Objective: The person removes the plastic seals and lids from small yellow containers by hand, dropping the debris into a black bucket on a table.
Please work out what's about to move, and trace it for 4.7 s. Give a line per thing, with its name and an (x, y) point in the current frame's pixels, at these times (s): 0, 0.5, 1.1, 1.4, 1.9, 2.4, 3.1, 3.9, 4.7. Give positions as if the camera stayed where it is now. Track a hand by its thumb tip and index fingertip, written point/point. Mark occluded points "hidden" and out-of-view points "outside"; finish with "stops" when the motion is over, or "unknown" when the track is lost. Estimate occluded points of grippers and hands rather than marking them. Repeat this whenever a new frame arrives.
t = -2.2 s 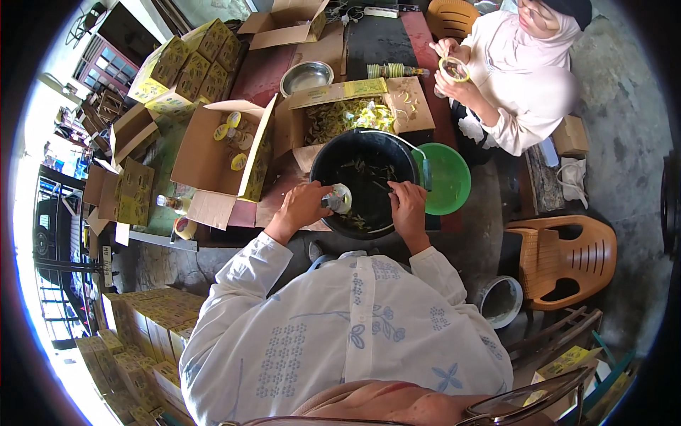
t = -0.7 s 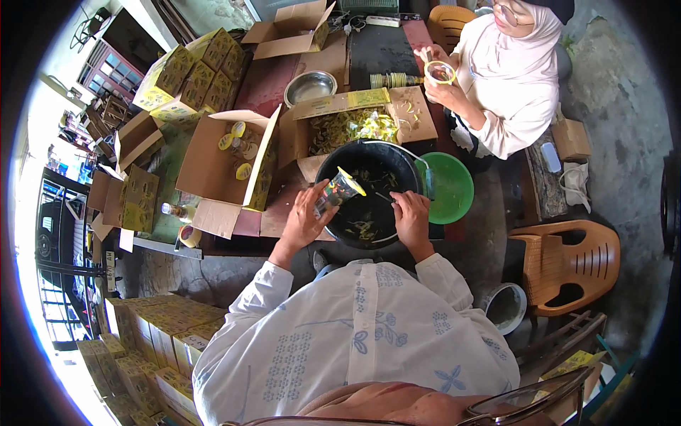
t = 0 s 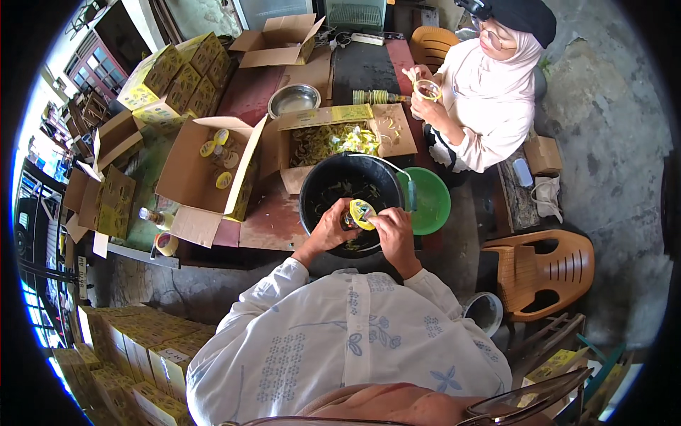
left hand: (357, 231)/(355, 203) (358, 228)/(350, 203) (355, 229)/(354, 207) (357, 230)/(355, 207) (357, 233)/(358, 214) stops
right hand: (376, 224)/(371, 219) (388, 229)/(381, 223) (383, 231)/(379, 221) (383, 228)/(380, 222) (377, 227)/(375, 223) (375, 223)/(374, 220) (374, 219)/(373, 216) (379, 218)/(377, 215) (378, 210)/(377, 210)

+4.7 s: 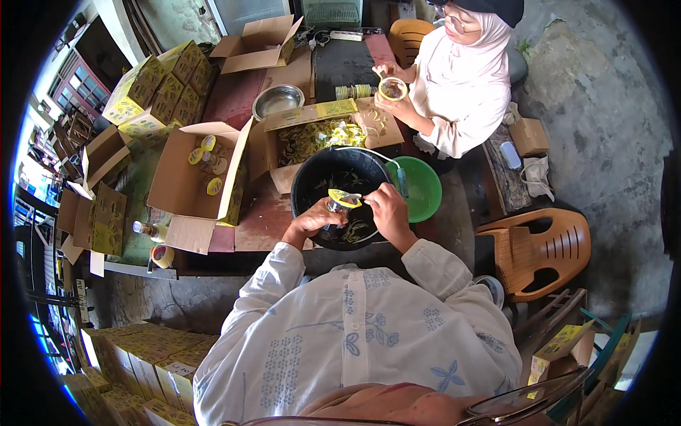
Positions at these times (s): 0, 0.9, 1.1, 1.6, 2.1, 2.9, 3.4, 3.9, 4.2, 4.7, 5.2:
left hand: (344, 223)/(350, 208) (357, 223)/(354, 207) (355, 219)/(349, 202) (353, 220)/(350, 209) (348, 212)/(338, 193) (347, 210)/(346, 191) (342, 216)/(348, 204) (340, 211)/(341, 193) (345, 209)/(346, 197) (348, 214)/(348, 199) (345, 218)/(343, 198)

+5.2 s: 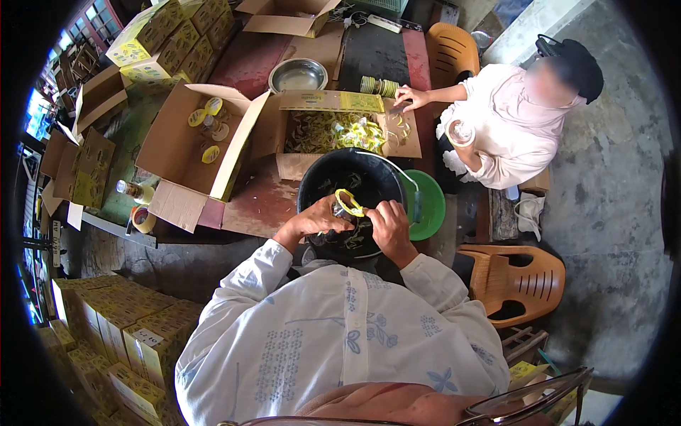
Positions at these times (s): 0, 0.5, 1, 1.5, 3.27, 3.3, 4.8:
clear plastic cup with yellow rim: (344, 207) (344, 204) (346, 206) (346, 201) (349, 200) (348, 200) (356, 201)
small metal cutter blade: (360, 208) (363, 205) (366, 199) (370, 211) (370, 210) (369, 210) (378, 205)
left hand: (350, 228)/(350, 205) (348, 220)/(349, 202) (350, 228)/(352, 206) (348, 220)/(347, 192) (354, 214)/(350, 188) (354, 215)/(351, 189) (361, 219)/(357, 192)
right hand: (371, 214)/(369, 211) (374, 210)/(374, 211) (373, 209)/(378, 208) (382, 213)/(383, 212) (375, 217)/(377, 214) (374, 216)/(377, 214) (382, 212)/(382, 211)

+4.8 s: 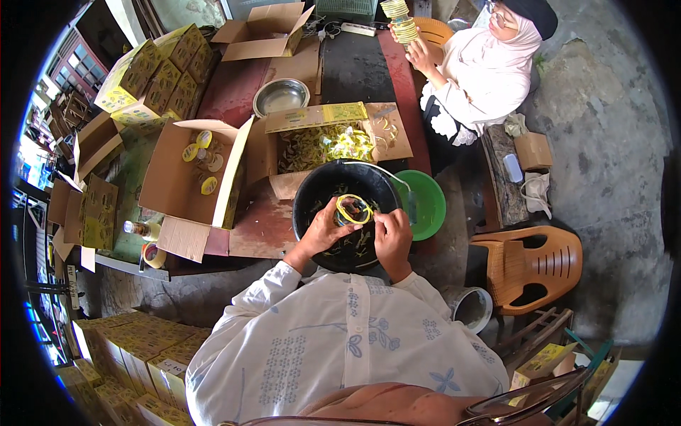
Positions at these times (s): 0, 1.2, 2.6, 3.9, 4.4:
small metal cutter blade: (371, 212) (358, 227) (372, 204) (356, 219) (370, 207)
left hand: (358, 228)/(350, 202) (339, 207)/(342, 185) (348, 220)/(340, 188) (342, 224)/(342, 217) (348, 230)/(349, 221)
right hand: (377, 218)/(376, 217) (365, 234)/(365, 231) (371, 214)/(374, 209) (357, 232)/(360, 228) (372, 222)/(374, 218)

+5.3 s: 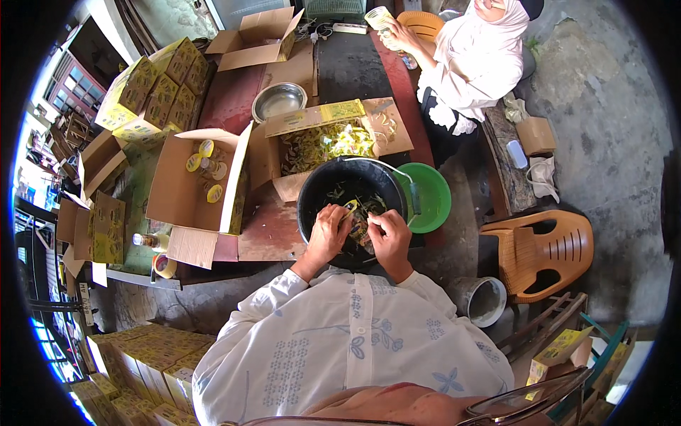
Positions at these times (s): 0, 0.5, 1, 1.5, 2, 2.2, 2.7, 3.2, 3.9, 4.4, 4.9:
small metal cutter blade: (364, 209) (360, 217) (365, 209) (366, 204) (366, 204) (371, 199) (361, 207) (368, 209) (373, 207) (369, 193) (354, 194)
left hand: (351, 218)/(346, 214) (352, 219)/(350, 214) (352, 220)/(350, 214) (357, 222)/(355, 213) (359, 225)/(360, 216) (355, 220)/(355, 213) (354, 219)/(353, 213) (355, 221)/(355, 213) (363, 211)/(358, 206) (365, 213)/(359, 210) (363, 223)/(360, 217)
right hand: (369, 224)/(370, 219) (363, 229)/(363, 220) (370, 222)/(373, 219) (371, 215)/(373, 211) (371, 218)/(372, 213) (375, 216)/(377, 212) (364, 222)/(364, 213) (370, 221)/(373, 219) (380, 216)/(380, 211) (379, 207)/(383, 204) (365, 205)/(366, 201)

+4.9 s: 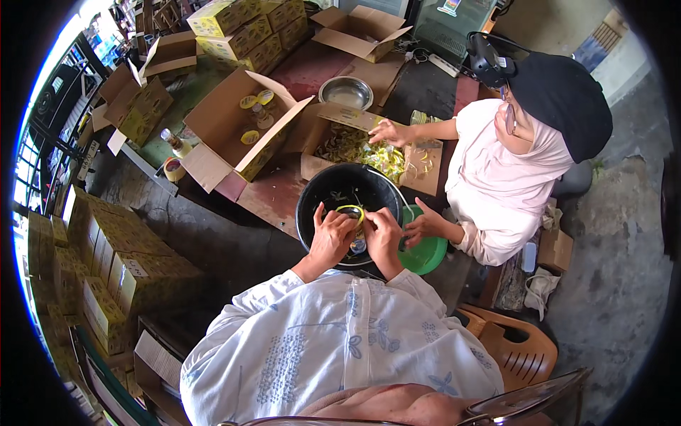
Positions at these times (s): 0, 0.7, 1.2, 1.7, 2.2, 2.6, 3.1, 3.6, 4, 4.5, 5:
clear plastic cup with yellow rim: (352, 222) (342, 212) (332, 207) (334, 217) (332, 222) (333, 221) (335, 213) (339, 203) (339, 203) (340, 208) (343, 210)
small metal cutter blade: (360, 202) (354, 200) (344, 216) (351, 221) (340, 220) (345, 219) (350, 216) (365, 215) (355, 233) (345, 238) (347, 240)
left hand: (353, 230)/(354, 225) (341, 229)/(346, 221) (335, 218)/(335, 213) (337, 224)/(337, 221) (334, 222)/(332, 221) (337, 228)/(334, 227) (336, 227)/(338, 218) (335, 219)/(338, 212) (335, 221)/(335, 212) stops
right hand: (364, 217)/(367, 214) (358, 213)/(360, 210) (345, 224)/(346, 220) (350, 227)/(352, 223) (339, 232)/(340, 228) (344, 230)/(345, 224) (350, 230)/(352, 227) (359, 229)/(366, 224) (354, 230)/(357, 225) (344, 230)/(348, 227) (348, 233)/(352, 232)

